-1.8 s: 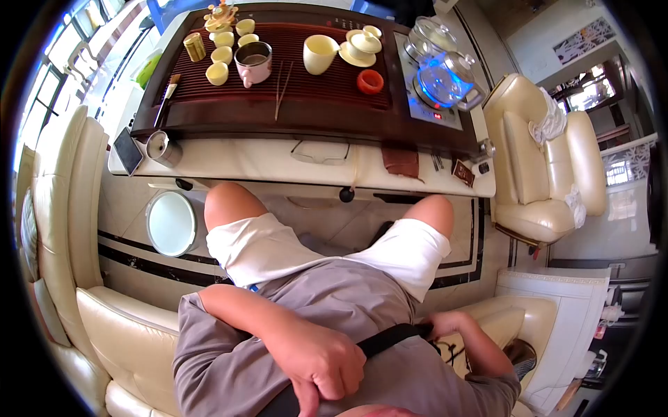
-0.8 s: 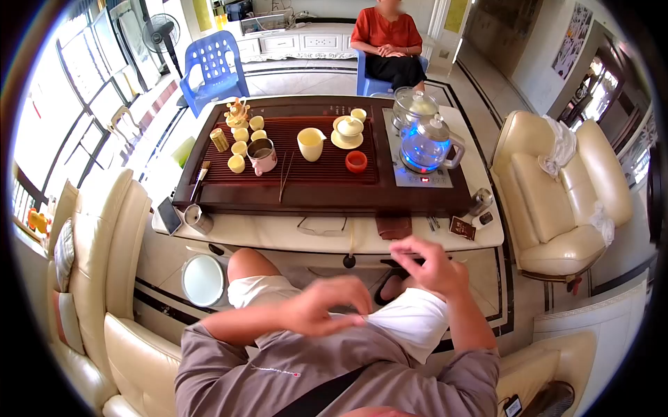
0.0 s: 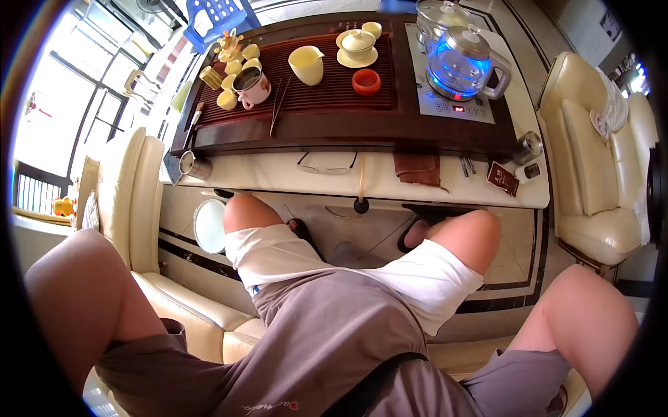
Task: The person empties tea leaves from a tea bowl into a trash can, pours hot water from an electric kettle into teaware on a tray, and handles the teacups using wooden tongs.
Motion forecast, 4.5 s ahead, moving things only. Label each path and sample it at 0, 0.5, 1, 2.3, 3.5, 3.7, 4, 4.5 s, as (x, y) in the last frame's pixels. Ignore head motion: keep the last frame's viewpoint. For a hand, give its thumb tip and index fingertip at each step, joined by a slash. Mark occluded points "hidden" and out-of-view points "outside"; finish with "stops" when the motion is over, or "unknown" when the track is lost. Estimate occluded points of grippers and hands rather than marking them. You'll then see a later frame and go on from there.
cream gaiwan lid: (358, 40) (358, 40) (354, 36) (417, 91) (355, 114) stops
cream gaiwan tea bowl: (358, 50) (358, 50) (358, 50) (358, 50) (354, 40) (358, 43) (358, 35) (356, 34)

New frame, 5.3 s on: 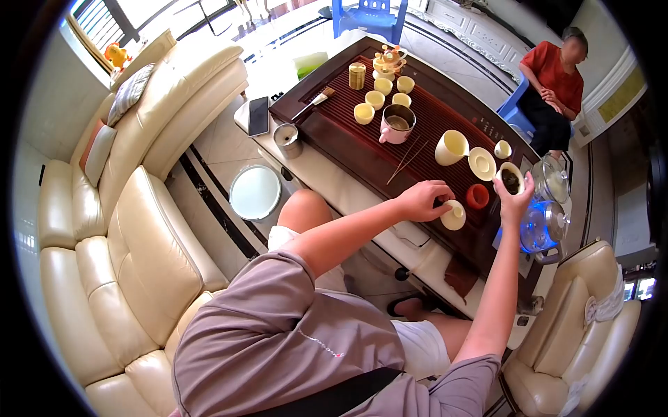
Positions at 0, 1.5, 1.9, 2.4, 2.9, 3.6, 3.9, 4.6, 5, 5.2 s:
cream gaiwan tea bowl: (509, 180) (503, 192) (500, 190) (453, 186) (290, 175) (226, 199) (240, 189) (246, 199) (252, 203) (245, 200)
left hand: (448, 208)/(452, 199) (450, 206)/(451, 199) (449, 205)/(451, 197) (443, 212)/(428, 161) (309, 193)/(282, 156) (235, 204)/(224, 190) (249, 195)/(232, 181) (253, 201)/(234, 190) (259, 210)/(244, 196) (257, 210)/(241, 197)
right hand: (496, 179)/(527, 171) (486, 191)/(525, 180) (481, 189)/(521, 177) (435, 196)/(480, 160) (275, 197)/(303, 140) (254, 209)/(271, 169) (273, 210)/(287, 174) (291, 211)/(300, 179) (270, 211)/(277, 184) (270, 216)/(276, 192)

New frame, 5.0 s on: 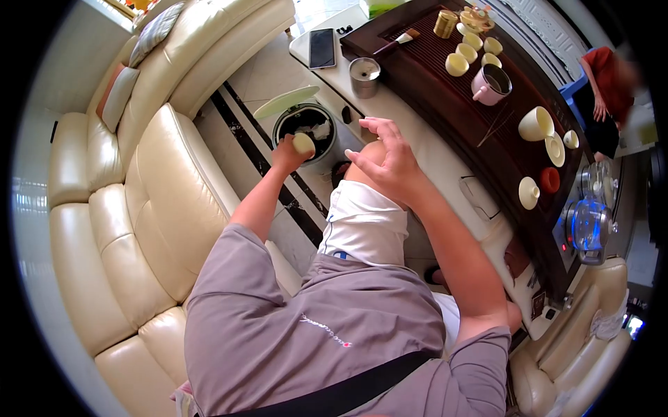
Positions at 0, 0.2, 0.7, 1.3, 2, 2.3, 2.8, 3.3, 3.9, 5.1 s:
cream gaiwan tea bowl: (303, 145) (295, 141) (297, 145) (351, 128) (540, 174) (577, 159) (562, 141) (565, 146) stops
pink mug with steel interior: (491, 84) (491, 84) (491, 84) (491, 84) (491, 84) (491, 84) (491, 84) (491, 84) (493, 84) (531, 72)
left hand: (311, 154)/(293, 136) (308, 154)/(289, 138) (306, 154)/(285, 139) (372, 152)/(329, 118) (375, 112)/(366, 85) (300, 105)/(282, 96) (357, 131)/(356, 122) (477, 109)/(478, 95) (490, 93)/(479, 105) (524, 77)/(516, 88)
right hand: (354, 157)/(365, 124) (346, 163)/(355, 134) (352, 171)/(353, 153) (352, 172)/(389, 113) (527, 190)/(559, 165) (571, 160)/(588, 159) (554, 142)/(575, 141) (555, 152)/(583, 144) (542, 213)/(549, 204) (477, 225)/(479, 214)

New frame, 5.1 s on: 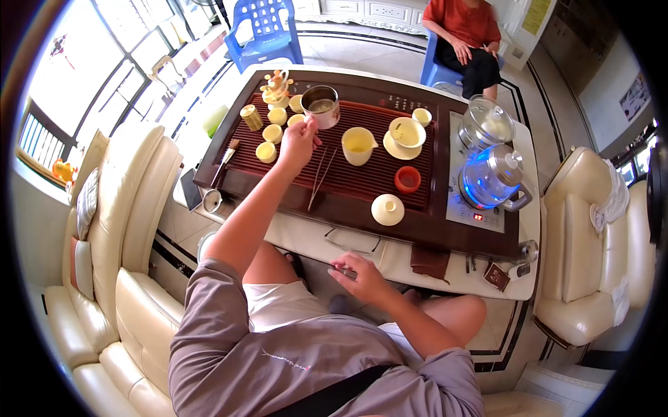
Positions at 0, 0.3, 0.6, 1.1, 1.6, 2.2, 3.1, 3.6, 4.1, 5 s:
cream gaiwan lid: (387, 210) (387, 210) (387, 210) (387, 210) (387, 210) (387, 210) (387, 210) (387, 210) (398, 181) (409, 131)
pink mug with steel interior: (320, 107) (329, 91) (336, 85) stops
left hand: (315, 120)/(316, 133) (327, 100)/(329, 114) (334, 91)/(336, 104) (336, 90)/(338, 101) (341, 94)/(340, 99) (344, 134)/(336, 122) (368, 151)/(352, 117) (390, 192)/(388, 171) (401, 183)/(393, 174) (411, 133)/(407, 122)
right hand: (334, 275)/(334, 264) (364, 225)/(366, 213) (390, 172)/(391, 162) (398, 160)/(400, 152) (410, 170)/(412, 161) (421, 211)/(422, 205) (444, 225)/(445, 229) (443, 213)/(443, 221) stops

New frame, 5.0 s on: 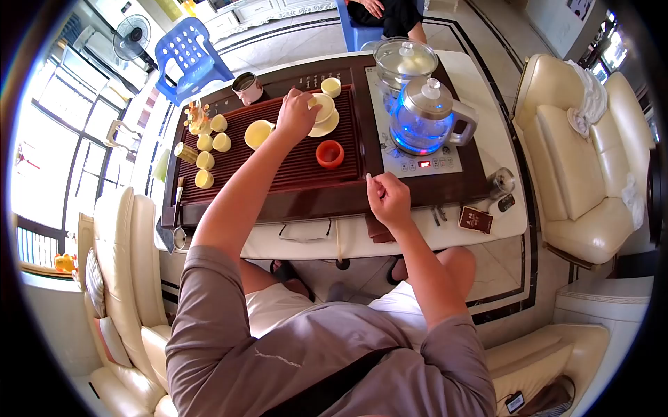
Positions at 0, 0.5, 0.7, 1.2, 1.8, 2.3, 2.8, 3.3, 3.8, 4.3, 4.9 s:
cream gaiwan lid: (319, 106) (317, 106) (317, 106) (320, 105) (317, 124) (311, 140) stops
cream gaiwan tea bowl: (323, 116) (323, 116) (323, 116) (321, 115) (318, 133) (313, 149) stops
cream gaiwan saucer: (323, 122) (323, 122) (323, 122) (319, 122) (317, 140) (311, 155) stops
small red cup: (330, 154) (330, 154) (327, 156) (337, 159) (347, 161) (350, 136) (339, 124) stops
small cream teacup: (331, 87) (331, 87) (331, 87) (331, 87) (331, 87) (331, 87) (331, 87) (327, 86) (300, 101) stops
left hand: (319, 108)/(312, 98) (309, 148)/(298, 137) (310, 143)/(313, 140) (309, 136)/(311, 140) (304, 158)/(307, 163) (297, 167)/(298, 180) (291, 168)/(287, 175) stops
right hand: (369, 179)/(374, 187) (336, 173)/(350, 146) (321, 172)/(336, 133) (323, 169)/(340, 131) (333, 171)/(358, 132) (337, 144)/(355, 112) (332, 134)/(343, 102) (316, 89)/(328, 68) (296, 116)/(297, 84) (296, 112)/(303, 85) (343, 140)/(353, 110)

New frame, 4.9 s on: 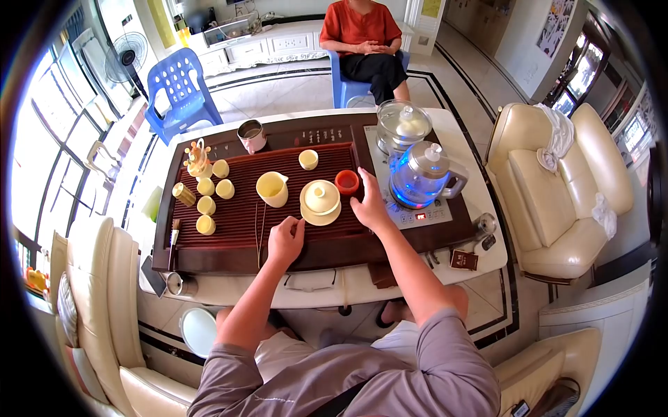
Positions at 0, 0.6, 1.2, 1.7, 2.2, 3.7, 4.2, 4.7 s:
right hand: (350, 196)/(360, 168) (338, 184)/(352, 155) (367, 208)/(371, 204) (359, 214)/(367, 222) stops

